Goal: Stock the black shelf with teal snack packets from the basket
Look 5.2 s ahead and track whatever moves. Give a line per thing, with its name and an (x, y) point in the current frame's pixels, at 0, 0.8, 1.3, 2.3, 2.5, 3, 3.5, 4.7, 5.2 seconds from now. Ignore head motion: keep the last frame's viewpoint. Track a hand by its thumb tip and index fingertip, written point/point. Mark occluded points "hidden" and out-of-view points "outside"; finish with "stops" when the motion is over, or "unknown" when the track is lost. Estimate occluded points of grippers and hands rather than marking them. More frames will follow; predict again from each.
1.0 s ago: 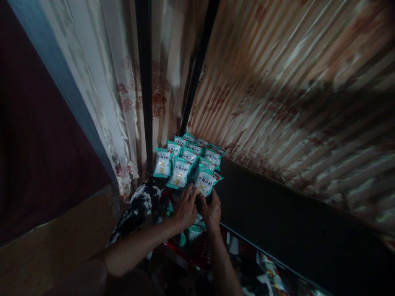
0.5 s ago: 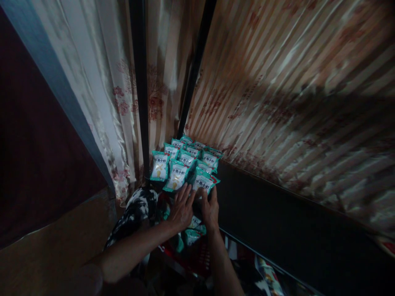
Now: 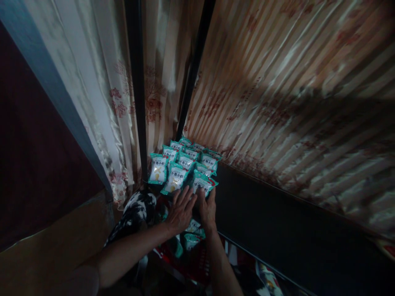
left hand: (189, 209)/(197, 196) (193, 204)/(198, 194) (193, 204)/(197, 195) (186, 221)/(194, 211) (177, 238)/(184, 234) (168, 230)/(169, 221) (172, 238)/(175, 223) (175, 248)/(180, 232) (181, 247)/(179, 231)
right hand: (202, 190)/(210, 183) (222, 180)/(215, 175) (228, 178)/(220, 172) (248, 214)/(234, 203) (220, 238)/(207, 237) (175, 240)/(172, 243) (180, 247)/(176, 245) (182, 244)/(183, 236) (198, 243)/(194, 238)

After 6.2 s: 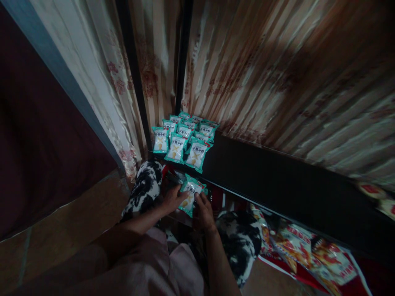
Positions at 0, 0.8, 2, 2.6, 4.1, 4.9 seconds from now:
teal snack packet: (191, 195) (187, 193) (188, 192) (183, 194) (182, 198) (189, 194)
left hand: (188, 192)/(185, 192) (181, 188)/(185, 190) (180, 188)/(182, 186) (183, 186)/(185, 184) unknown
right hand: (197, 194)/(194, 190) (188, 204)/(196, 193) (189, 208)/(195, 195) (182, 214)/(184, 198) (189, 206)/(192, 196) (188, 206)/(192, 197)

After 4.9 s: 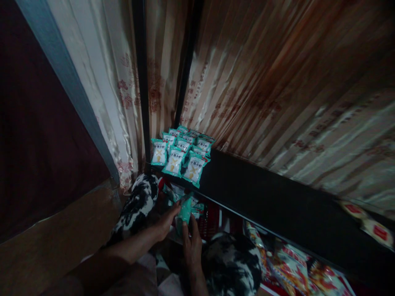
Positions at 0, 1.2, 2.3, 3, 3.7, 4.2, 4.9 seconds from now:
teal snack packet: (186, 210) (196, 210) (216, 187) (222, 180) (228, 173) (228, 167) (231, 159)
left hand: (181, 206)/(183, 202) (190, 213)/(186, 204) (208, 192)/(206, 184) (216, 189)/(212, 177) (223, 188)/(220, 174) (225, 177)/(220, 169) (230, 168)/(226, 162)
right hand: (185, 224)/(189, 214) (195, 223)/(201, 214) (214, 197)/(216, 193) (222, 187)/(224, 187) (227, 180)/(228, 181) (227, 175)/(230, 175) (231, 169)/(234, 165)

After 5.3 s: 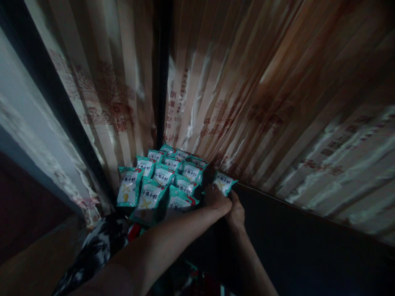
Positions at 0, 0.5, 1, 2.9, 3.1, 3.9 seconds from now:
teal snack packet: (223, 184) (216, 177) (214, 176) (213, 182) stops
left hand: (225, 199)/(216, 187) (220, 190)/(215, 185) (220, 187)/(216, 183) unknown
right hand: (224, 199)/(230, 190) (220, 188)/(224, 181) (219, 185)/(220, 178) (218, 233)/(216, 219) (215, 241)/(213, 226) (196, 291)/(197, 266)

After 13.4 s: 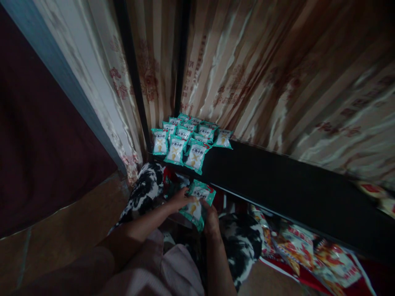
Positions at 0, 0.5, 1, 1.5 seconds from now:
teal snack packet: (197, 203) (200, 198) (208, 193) (213, 188)
left hand: (195, 199)/(191, 192) (199, 195)/(197, 193) (205, 191)/(203, 190) (204, 186)/(204, 186)

